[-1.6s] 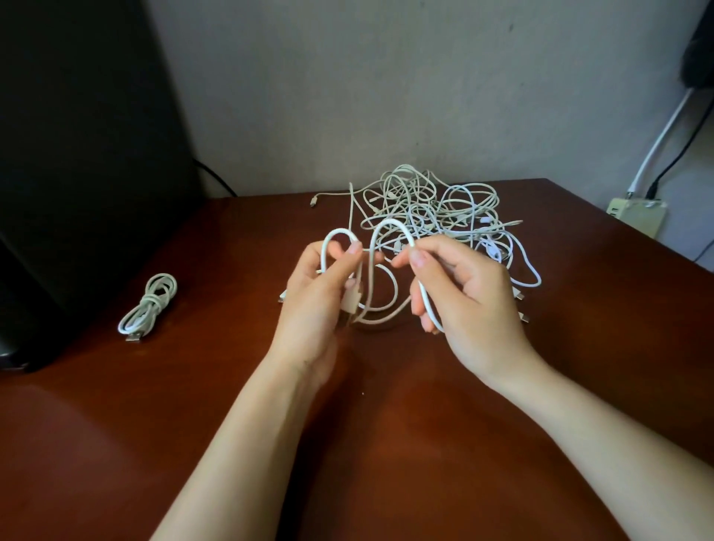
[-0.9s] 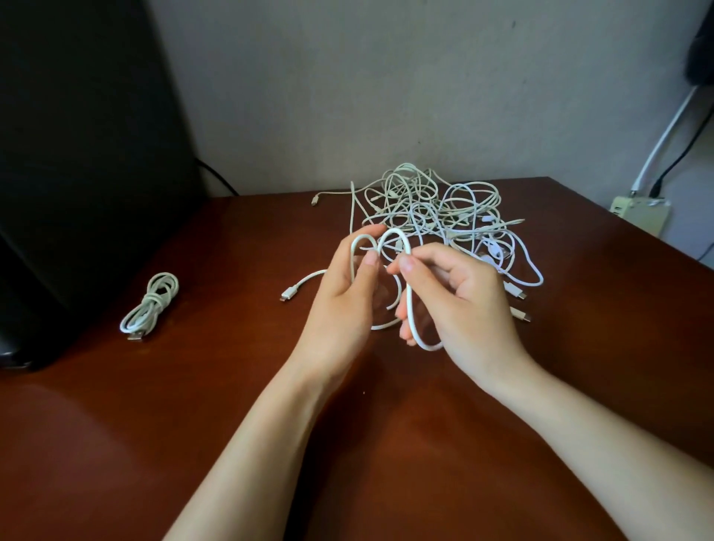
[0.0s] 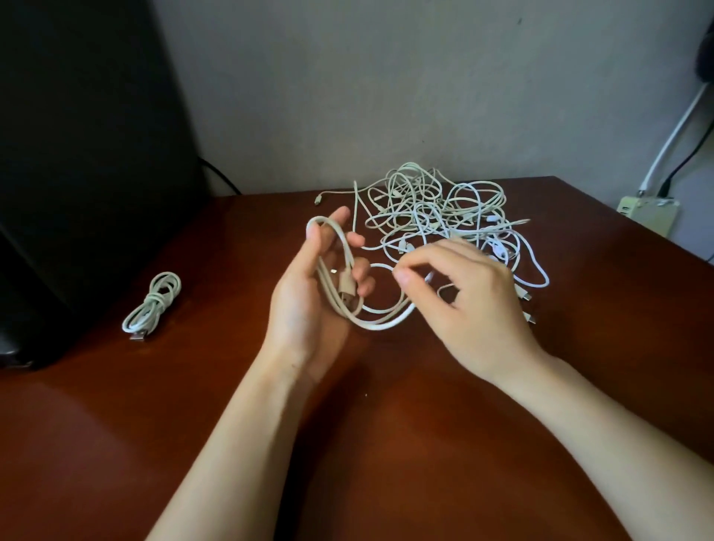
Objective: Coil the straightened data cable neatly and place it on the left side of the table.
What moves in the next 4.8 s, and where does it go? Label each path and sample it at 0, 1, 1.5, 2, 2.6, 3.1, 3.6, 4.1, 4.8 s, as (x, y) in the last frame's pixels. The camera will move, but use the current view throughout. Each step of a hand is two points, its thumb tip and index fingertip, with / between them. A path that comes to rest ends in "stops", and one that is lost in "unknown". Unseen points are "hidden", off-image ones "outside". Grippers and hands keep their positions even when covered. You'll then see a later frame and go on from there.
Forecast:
thick white USB cable: (348, 284) (390, 319) (388, 303) (347, 277) (370, 248) (369, 276) (367, 267) (356, 282) (354, 290)
left hand: (327, 223)/(359, 206) (395, 257)/(441, 290) (389, 243)/(432, 278) (321, 217)/(374, 242) (364, 232)/(392, 257) (358, 229)/(391, 238) (394, 237)/(400, 286) (331, 235)/(371, 245) (326, 233)/(376, 246)
right hand: (404, 264)/(400, 273) (387, 294)/(414, 289) (399, 263)/(416, 266) (407, 271)/(402, 299) (402, 269)/(418, 295) (427, 262)/(439, 289) (387, 290)/(401, 305) (365, 317)/(358, 312) (401, 268)/(397, 277)

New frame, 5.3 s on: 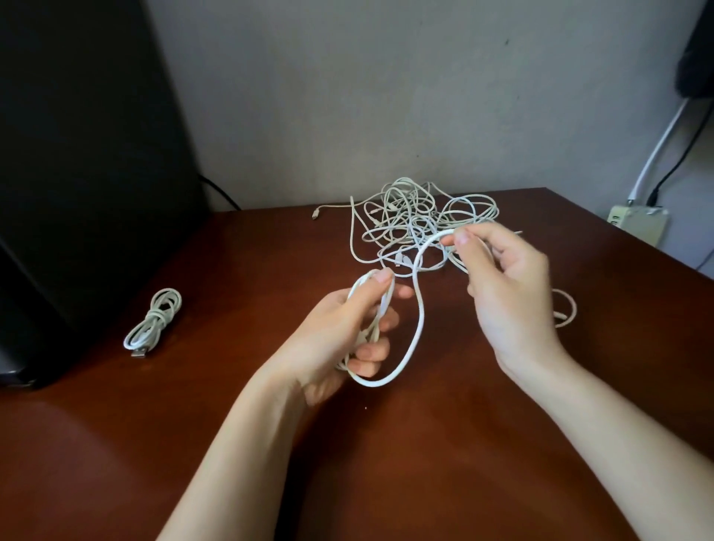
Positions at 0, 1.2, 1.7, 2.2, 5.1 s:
thick white USB cable: (379, 315) (377, 304) (340, 303) (342, 304) (411, 358)
left hand: (395, 271)/(413, 299) (391, 259)/(413, 288) (317, 239)/(375, 271) (337, 245)/(386, 273) unknown
right hand: (457, 232)/(441, 242) (473, 215)/(465, 230) (366, 322)/(349, 308) (378, 312)/(362, 309) (397, 286)/(411, 310)

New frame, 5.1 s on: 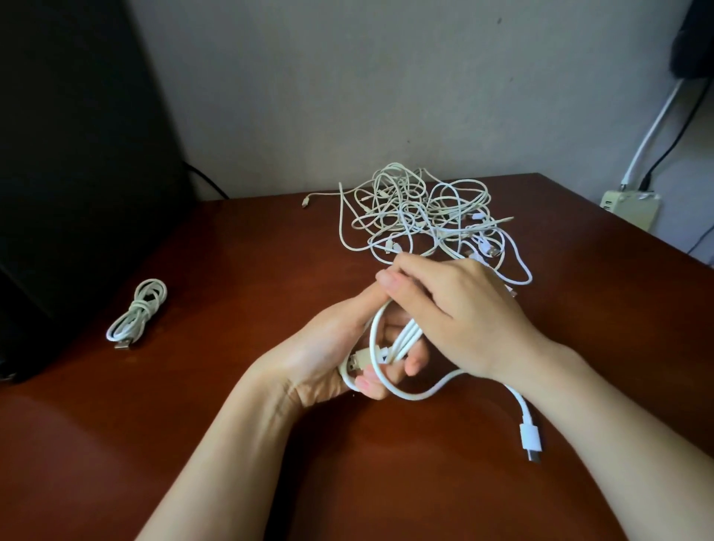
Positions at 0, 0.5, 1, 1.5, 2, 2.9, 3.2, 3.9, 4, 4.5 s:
thick white USB cable: (396, 344) (401, 329) (405, 317) (432, 279) (407, 304) (446, 273) (435, 279) (423, 269) (427, 264) (430, 283)

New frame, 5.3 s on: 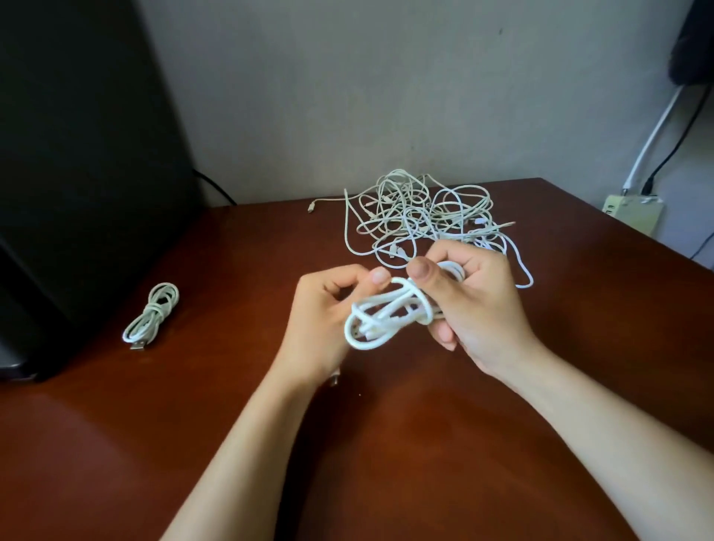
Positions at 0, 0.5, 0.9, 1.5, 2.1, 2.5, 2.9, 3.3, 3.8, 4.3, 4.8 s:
thick white USB cable: (399, 307) (437, 259) (444, 273) (405, 310) (418, 313) (433, 302) (414, 278) (401, 273) (405, 268) (406, 276) (402, 276)
left hand: (396, 271)/(391, 307) (457, 313)/(440, 337) (449, 294)/(428, 307) (386, 262)/(385, 281) (398, 274)/(414, 315) (420, 288)/(440, 307) (418, 276)/(422, 286) (401, 273)/(408, 279) (408, 274)/(418, 266) (406, 275)/(410, 276) (397, 276)/(414, 287)
right hand: (385, 266)/(428, 297) (450, 216)/(463, 260) (442, 234)/(462, 261) (393, 281)/(418, 294) (392, 282)/(425, 300) (408, 264)/(426, 278) (407, 251)/(411, 272) (411, 255)/(401, 248) (408, 254)/(385, 271) (407, 268)/(395, 257) (406, 261)/(411, 242)

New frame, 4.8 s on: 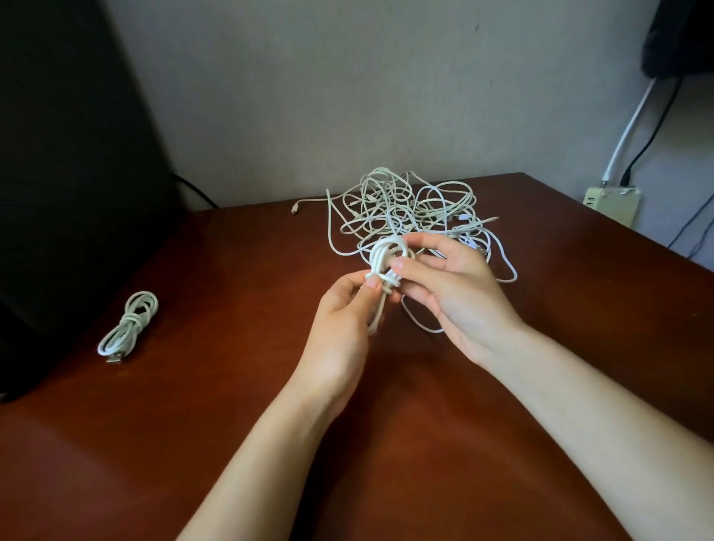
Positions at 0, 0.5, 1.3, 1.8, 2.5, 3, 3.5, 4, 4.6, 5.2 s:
thick white USB cable: (385, 276) (383, 273) (384, 269) (390, 276) (373, 278) (377, 287) (382, 285) (378, 298) (387, 299) (368, 287)
left hand: (380, 276)/(398, 286) (377, 275)/(373, 266) (389, 274)/(408, 278) (396, 281)/(411, 262) (396, 284)/(377, 269) (374, 292)/(392, 279) (381, 299)/(399, 279) (374, 274)/(392, 297) (389, 282)/(387, 312) (379, 264)/(380, 293)
right hand: (388, 261)/(393, 241) (395, 250)/(397, 239) (408, 235)/(395, 231) (400, 234)/(402, 251) (394, 248)/(395, 263) (385, 264)/(387, 276) (389, 255)/(384, 267) (380, 280)/(375, 289) (384, 302)/(379, 281) (372, 284)/(383, 280)

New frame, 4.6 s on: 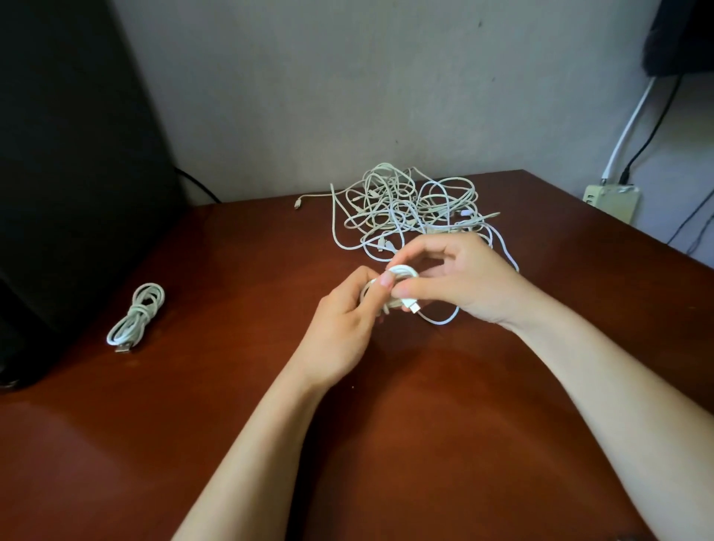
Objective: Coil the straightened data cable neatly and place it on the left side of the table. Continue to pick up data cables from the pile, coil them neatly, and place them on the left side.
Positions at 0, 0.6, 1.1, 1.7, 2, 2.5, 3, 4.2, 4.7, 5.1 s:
thick white USB cable: (393, 290) (375, 278) (364, 288) (379, 280) (397, 274) (390, 275) (378, 269) (175, 296) (174, 310) (174, 310)
left hand: (395, 273)/(393, 303) (386, 255)/(386, 284) (370, 263)/(375, 295) (380, 260)/(391, 274) (403, 275)/(412, 275) (393, 274)/(409, 273) (377, 271)/(408, 273) (190, 309)/(146, 293) (205, 299)/(152, 265) (318, 236)/(280, 210)
right hand: (390, 293)/(385, 273) (378, 276)/(389, 272) (371, 292)/(377, 265) (393, 262)/(403, 250) (411, 243)/(415, 239) (404, 249)/(409, 240) (384, 262)/(399, 233) (200, 259)/(190, 267) (200, 251)/(204, 247) (289, 187)/(274, 201)

